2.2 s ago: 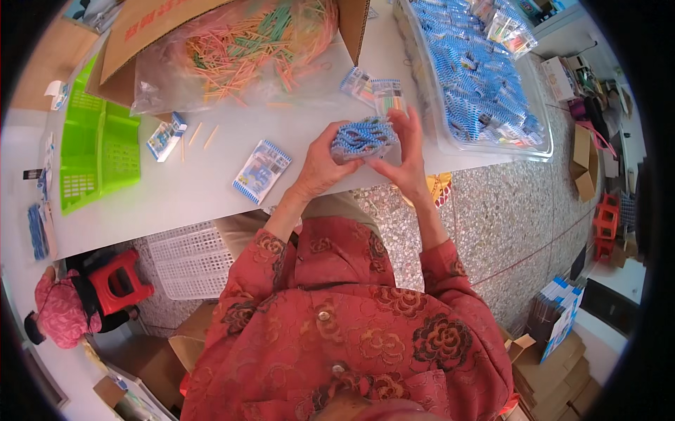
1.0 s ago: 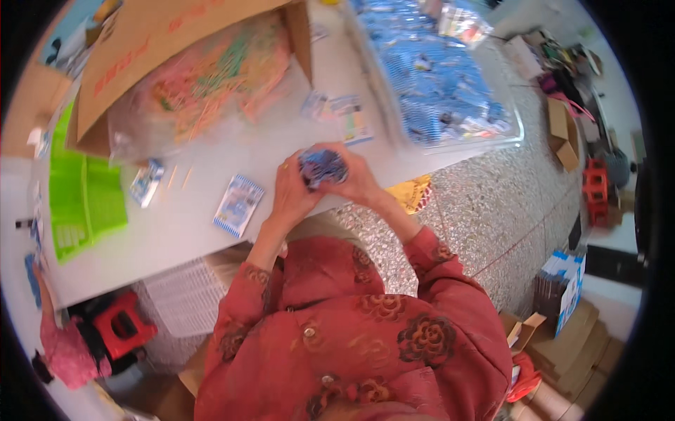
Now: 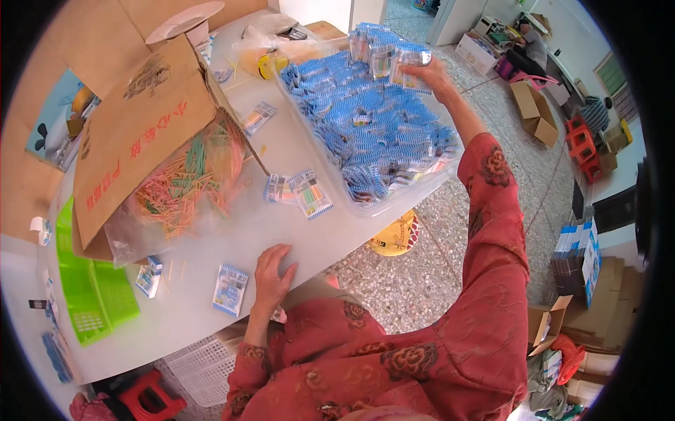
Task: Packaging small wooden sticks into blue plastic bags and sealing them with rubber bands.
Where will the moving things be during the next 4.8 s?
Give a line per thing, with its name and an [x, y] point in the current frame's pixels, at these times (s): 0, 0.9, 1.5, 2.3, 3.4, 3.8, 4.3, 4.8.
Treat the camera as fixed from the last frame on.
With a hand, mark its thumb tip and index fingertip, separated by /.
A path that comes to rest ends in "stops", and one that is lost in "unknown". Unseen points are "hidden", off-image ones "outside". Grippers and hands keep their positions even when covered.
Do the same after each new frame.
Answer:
blue packet with green and orange sticks: [310, 194] [310, 194] [310, 194] [311, 215] [316, 249] [314, 262] [317, 241] [311, 248]
blue packet with yellow and orange sticks: [278, 189] [278, 189] [278, 189] [285, 202] [296, 233] [295, 236] [297, 229] [294, 231]
blue packet with orange and pink sticks: [257, 117] [257, 117] [257, 117] [257, 117] [257, 117] [272, 144] [292, 180] [297, 232]
left hand: [291, 266]/[285, 249] [292, 269]/[289, 255] [296, 258]/[289, 241] [303, 232]/[296, 208] [305, 274]/[299, 247] [309, 277]/[305, 250] [308, 269]/[303, 243] [308, 267]/[302, 242]
right hand: [400, 67]/[404, 61] [398, 75]/[423, 48] [346, 228]/[325, 210] [320, 218]/[310, 198] [269, 125]/[272, 107] [253, 124]/[252, 116] [301, 177]/[305, 160] [311, 212]/[314, 196]

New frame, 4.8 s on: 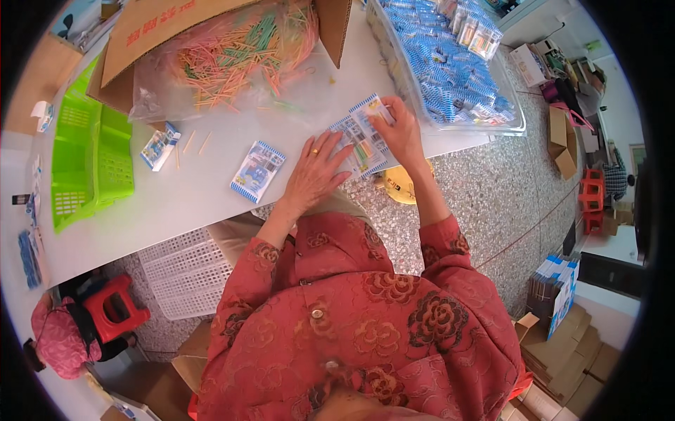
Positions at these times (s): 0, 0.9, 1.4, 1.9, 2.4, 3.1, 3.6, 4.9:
blue packet with green and orange sticks: [362, 151] [360, 150] [360, 150] [360, 150] [361, 149] [355, 132] [331, 162] [325, 180]
blue packet with yellow and orange sticks: [341, 134] [342, 126] [342, 126] [342, 126] [342, 126] [342, 126] [342, 126] [362, 130]
blue packet with orange and pink sticks: [372, 119] [367, 148] [360, 154] [403, 142] [390, 157] [396, 151] [374, 120] [359, 74]
left hand: [345, 174]/[349, 145] [333, 165]/[334, 138] [341, 142]/[342, 137] [338, 151]/[337, 131] [345, 151]/[339, 129] [346, 121]/[342, 115] [315, 155]/[311, 145] [308, 168]/[305, 160]
right hand: [371, 118]/[377, 105] [370, 138]/[368, 126] [364, 148]/[358, 134] [408, 143]/[405, 134] [394, 156]/[392, 147] [403, 151]/[397, 143] [377, 132]/[384, 111] [361, 135]/[358, 124]

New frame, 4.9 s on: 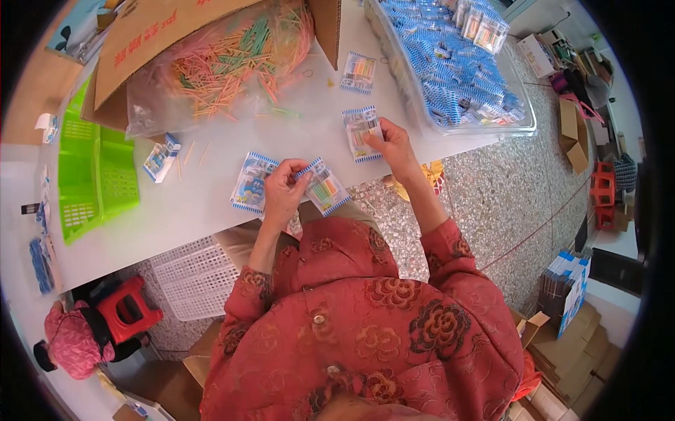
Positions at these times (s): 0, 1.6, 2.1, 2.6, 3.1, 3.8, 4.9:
blue packet with green and orange sticks: [324, 187] [320, 186] [320, 187] [323, 191] [323, 191] [320, 178] [363, 158]
blue packet with yellow and orange sticks: [362, 133] [347, 134] stops
blue packet with orange and pink sticks: [359, 73] [359, 73] [350, 46] [346, 20] hidden hidden [343, 4]
left hand: [308, 174]/[305, 166] [307, 173]/[302, 163] [307, 175]/[303, 166] [308, 178]/[304, 170] [310, 180]/[308, 173] [309, 167]/[306, 157] [327, 182]/[324, 171]
right hand: [361, 138]/[358, 126] [364, 111]/[363, 86] [345, 70]/[343, 56] [336, 40]/[335, 29] [337, 25]/[336, 16] [344, 104]/[344, 83] [371, 165]/[363, 148]

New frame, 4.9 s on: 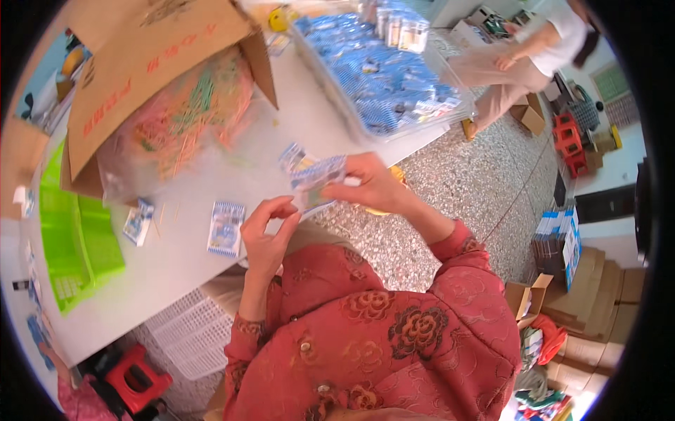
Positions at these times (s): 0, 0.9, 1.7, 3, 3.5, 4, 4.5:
blue packet with green and orange sticks: [317, 183] [422, 40] [419, 41] hidden hidden hidden hidden
blue packet with yellow and orange sticks: [296, 161] [296, 161] [305, 164] [424, 49] [426, 48] [415, 44] [413, 46]
left hand: [293, 213]/[288, 204] [288, 208]/[281, 198] [286, 169]/[281, 162] [279, 189]/[272, 167] [278, 194]/[271, 172] [260, 204]/[246, 184] [237, 233]/[212, 221]
right hand: [327, 188]/[317, 174] [420, 44]/[430, 35] [311, 174]/[306, 143] [422, 50]/[422, 45] [423, 46]/[438, 42] [418, 49]/[421, 28] [264, 201]/[245, 188]

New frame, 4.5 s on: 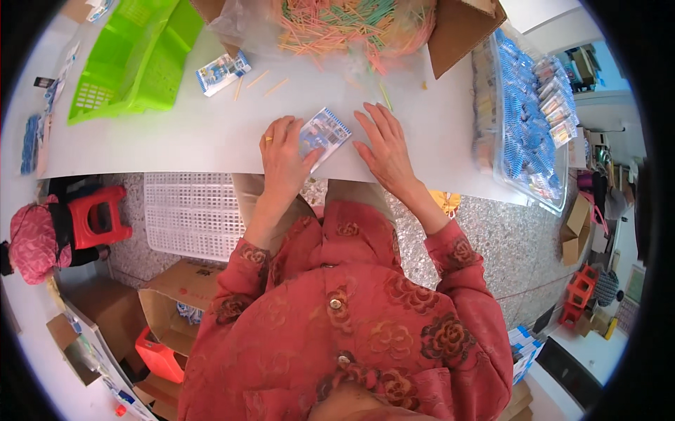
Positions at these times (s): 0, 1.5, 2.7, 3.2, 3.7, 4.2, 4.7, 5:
single empty blue bag: hidden [327, 144] [314, 156] [298, 153] [296, 126] [303, 139] stops
left hand: [314, 152]/[301, 124] [325, 155]/[321, 149] [324, 161]/[318, 152] [316, 150]/[312, 143] [298, 139]/[296, 135] [297, 149]/[296, 144] stops
right hand: [364, 142]/[359, 118] [338, 136]/[341, 131] [329, 156]/[331, 151] [313, 158]/[309, 152] [344, 21]/[339, 15] outside [356, 4]/outside outside

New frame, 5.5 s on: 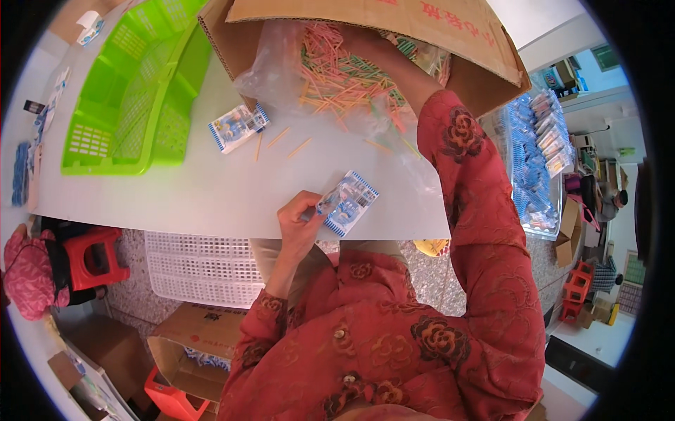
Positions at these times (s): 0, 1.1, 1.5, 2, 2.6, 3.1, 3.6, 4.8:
single empty blue bag: [328, 202] [321, 197] [317, 186] [319, 188] [346, 160] [363, 161] [370, 166] [368, 145]
bunch of colored wooden sticks: hidden [374, 47] [377, 90] [339, 124] [403, 96] [412, 120] [401, 145] [383, 124]
left hand: [322, 211]/[322, 206] [316, 206]/[316, 201] [315, 197]/[312, 191] [319, 198]/[314, 200] [344, 177]/[338, 180] [360, 174]/[355, 174] [369, 175]/[366, 179] [366, 156]/[368, 145]
right hand: [335, 40]/[325, 18] [365, 48]/[370, 50] [365, 96]/[365, 96] [333, 133]/[335, 127] [387, 106]/[386, 104] [397, 131]/[393, 124] [392, 150]/[391, 140] [385, 122]/[376, 115]

